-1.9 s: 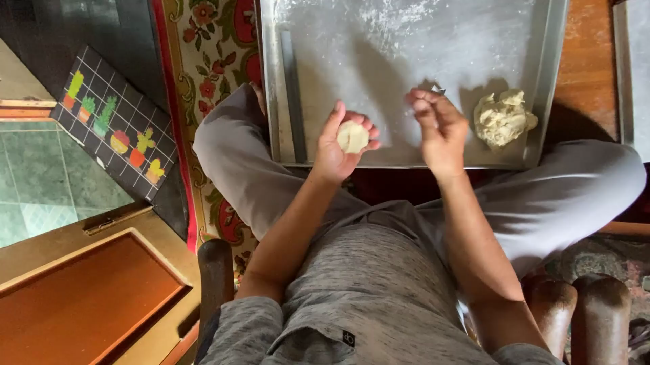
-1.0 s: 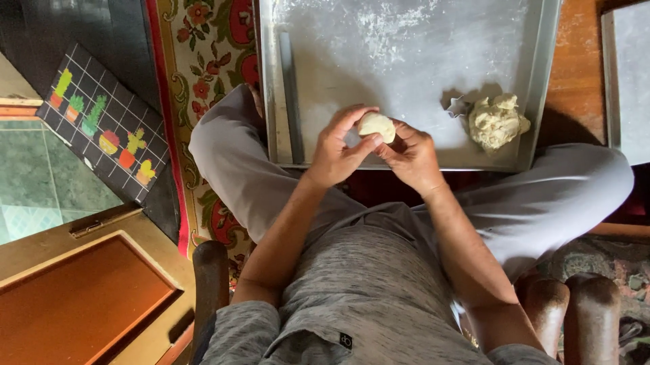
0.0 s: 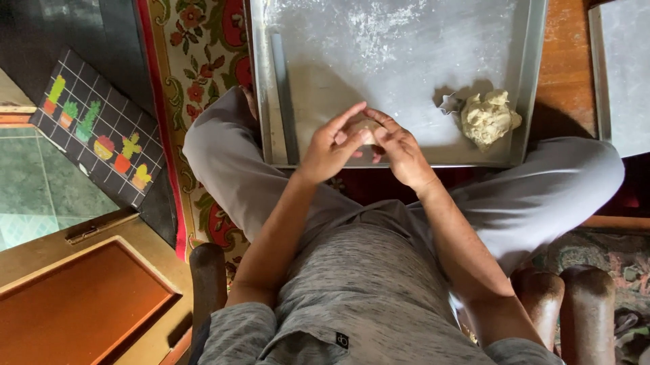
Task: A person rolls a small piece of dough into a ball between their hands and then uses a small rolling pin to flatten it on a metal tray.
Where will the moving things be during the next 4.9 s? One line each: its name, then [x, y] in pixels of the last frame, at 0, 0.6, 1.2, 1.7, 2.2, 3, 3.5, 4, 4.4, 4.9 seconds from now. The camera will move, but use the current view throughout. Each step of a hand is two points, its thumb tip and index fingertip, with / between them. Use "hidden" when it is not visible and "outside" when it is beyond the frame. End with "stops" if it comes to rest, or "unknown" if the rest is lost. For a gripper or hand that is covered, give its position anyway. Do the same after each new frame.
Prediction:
small dough ball: [366, 132] [360, 127] [384, 123] [396, 143] [386, 144] [359, 148] [391, 153] [332, 161] [335, 138] [397, 161]
left hand: [363, 135]/[363, 105] [354, 128]/[360, 109] [376, 147]/[361, 102] [404, 165]/[407, 129] [362, 117]/[389, 109] [350, 127]/[361, 135] [324, 153]/[351, 132] [323, 121]/[349, 134] [300, 101]/[336, 104] [357, 166]/[367, 137]
right hand: [376, 128]/[363, 112] [367, 130]/[366, 117] [381, 120]/[382, 103] [415, 106]/[390, 123] [407, 123]/[384, 121] [394, 141]/[366, 135] [418, 107]/[397, 141] [402, 149]/[375, 130] [374, 150]/[362, 130] [429, 115]/[415, 150]

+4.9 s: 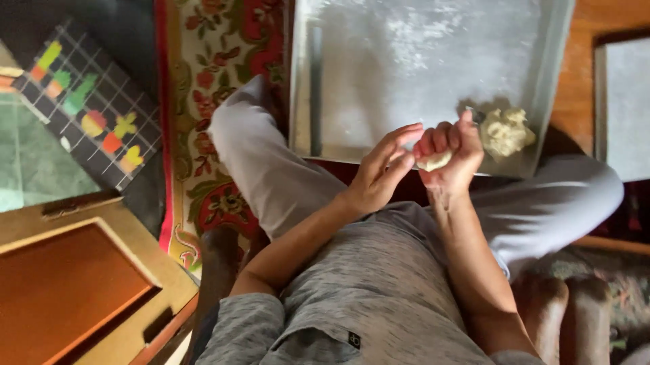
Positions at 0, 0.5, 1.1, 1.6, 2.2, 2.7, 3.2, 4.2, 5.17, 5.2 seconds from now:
small dough ball: [435, 159] [371, 159] [399, 159] [424, 159] [427, 151] [430, 144] [429, 150] [391, 126] [362, 124] [363, 124]
left hand: [408, 156]/[420, 129] [371, 118]/[380, 149] [445, 186]/[453, 135] [404, 140]/[408, 110] [393, 127]/[394, 154] [428, 152]/[442, 124] [426, 167]/[436, 145] [418, 138]/[404, 121] [350, 107]/[370, 103] [348, 108]/[369, 102]
right hand: [474, 118]/[454, 150] [414, 146]/[403, 132] [447, 122]/[418, 129] [441, 118]/[427, 148] [381, 148]/[408, 101] [448, 114]/[403, 104] [458, 117]/[435, 136] [454, 134]/[420, 100] outside outside

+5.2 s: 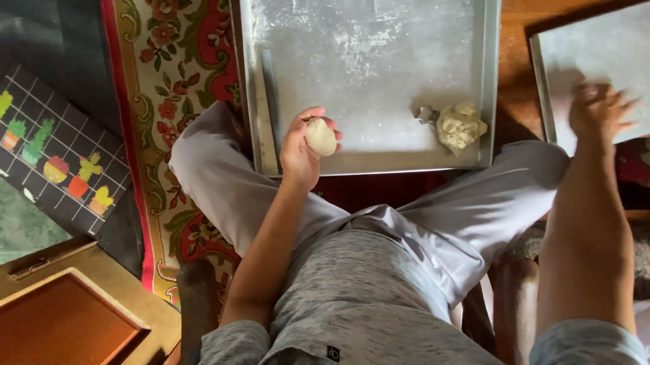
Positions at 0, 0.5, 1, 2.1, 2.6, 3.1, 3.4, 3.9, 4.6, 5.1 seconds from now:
small dough ball: [321, 137] [318, 147] [326, 152] hidden hidden [346, 153] [378, 149] [377, 142] [364, 156] [373, 150]
left hand: [303, 124]/[323, 115] [313, 120]/[320, 131] [313, 114]/[331, 143] [330, 138]/[366, 141] [399, 160]/[396, 128] [336, 108]/[355, 138] [333, 125]/[374, 113] [382, 155]/[369, 122] [362, 170]/[366, 140] [363, 153]/[368, 138]
right hand: [591, 85]/[613, 84] [544, 41]/[546, 30] [358, 141]/[355, 140] [346, 135]/[352, 136] [421, 108]/[366, 96] [371, 166]/[365, 123] [354, 149]/[367, 126] [398, 122]/[372, 107] [370, 164]/[359, 148] [372, 142]/[361, 136]

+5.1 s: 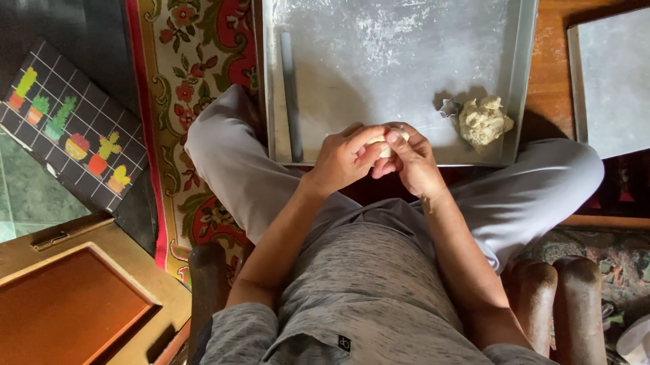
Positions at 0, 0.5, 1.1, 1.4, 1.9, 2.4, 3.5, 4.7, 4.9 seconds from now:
small dough ball: [390, 142] [379, 143] [379, 141] [381, 137] [401, 130] [383, 134] [395, 135] [376, 139] [375, 143]
left hand: [380, 144]/[386, 129] [371, 139]/[372, 131] [376, 142]/[378, 127] [374, 134]/[379, 122] [386, 158]/[389, 115] [387, 147]/[386, 112] [384, 147]/[388, 120] [374, 152]/[375, 118] [368, 153]/[376, 130]
right hand: [390, 134]/[378, 126] [395, 137]/[377, 126] [397, 134]/[379, 123] [387, 139]/[381, 116] [388, 135]/[396, 111] [389, 137]/[388, 117] [387, 143]/[392, 117] [387, 138]/[381, 130] [377, 150]/[379, 133]

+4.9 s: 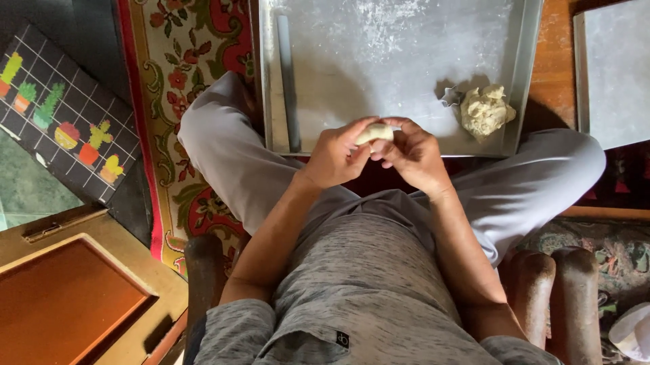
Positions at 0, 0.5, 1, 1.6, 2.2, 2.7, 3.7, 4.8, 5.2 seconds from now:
small dough ball: [376, 134] [384, 132] [380, 135] [390, 129] [385, 139] [384, 136] [384, 133] [382, 140] [374, 139]
left hand: [368, 145]/[377, 121] [367, 130]/[383, 116] [381, 141]/[384, 112] [377, 142]/[380, 112] [377, 141]/[385, 119] [373, 128]/[378, 114] [379, 146]/[382, 116] [369, 128]/[376, 113] [367, 139]/[374, 118]
right hand: [378, 142]/[380, 124] [387, 132]/[384, 125] [385, 148]/[393, 119] [396, 128]/[394, 113] [388, 130]/[380, 118] [382, 140]/[389, 116] [391, 125]/[382, 123] [394, 132]/[388, 125] [374, 156]/[379, 122]

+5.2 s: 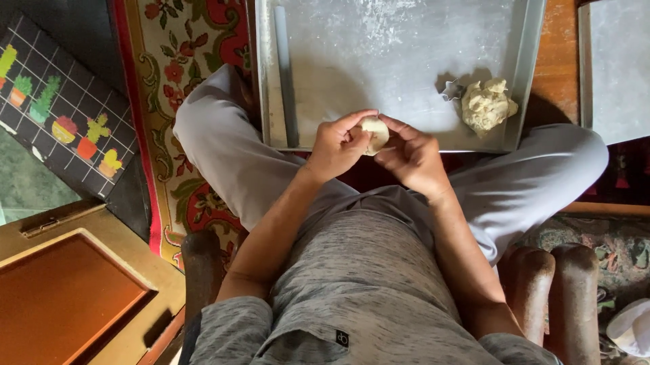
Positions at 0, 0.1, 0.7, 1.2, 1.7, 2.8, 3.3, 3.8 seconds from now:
small dough ball: [374, 135] [373, 131] [384, 142] [386, 135] [385, 137] [365, 146] [405, 120] [403, 129]
left hand: [366, 134]/[374, 113] [370, 130]/[374, 107] [381, 154]/[379, 123] [372, 136]/[375, 121] [371, 132]/[371, 122] [367, 106]/[379, 131] [407, 157]/[404, 110] [392, 153]/[384, 114]
right hand: [373, 153]/[378, 118] [365, 153]/[381, 111] [373, 145]/[382, 116] [378, 152]/[391, 106] [392, 138]/[389, 117] [369, 152]/[386, 107] [421, 106]/[384, 99] [424, 81]/[411, 113]

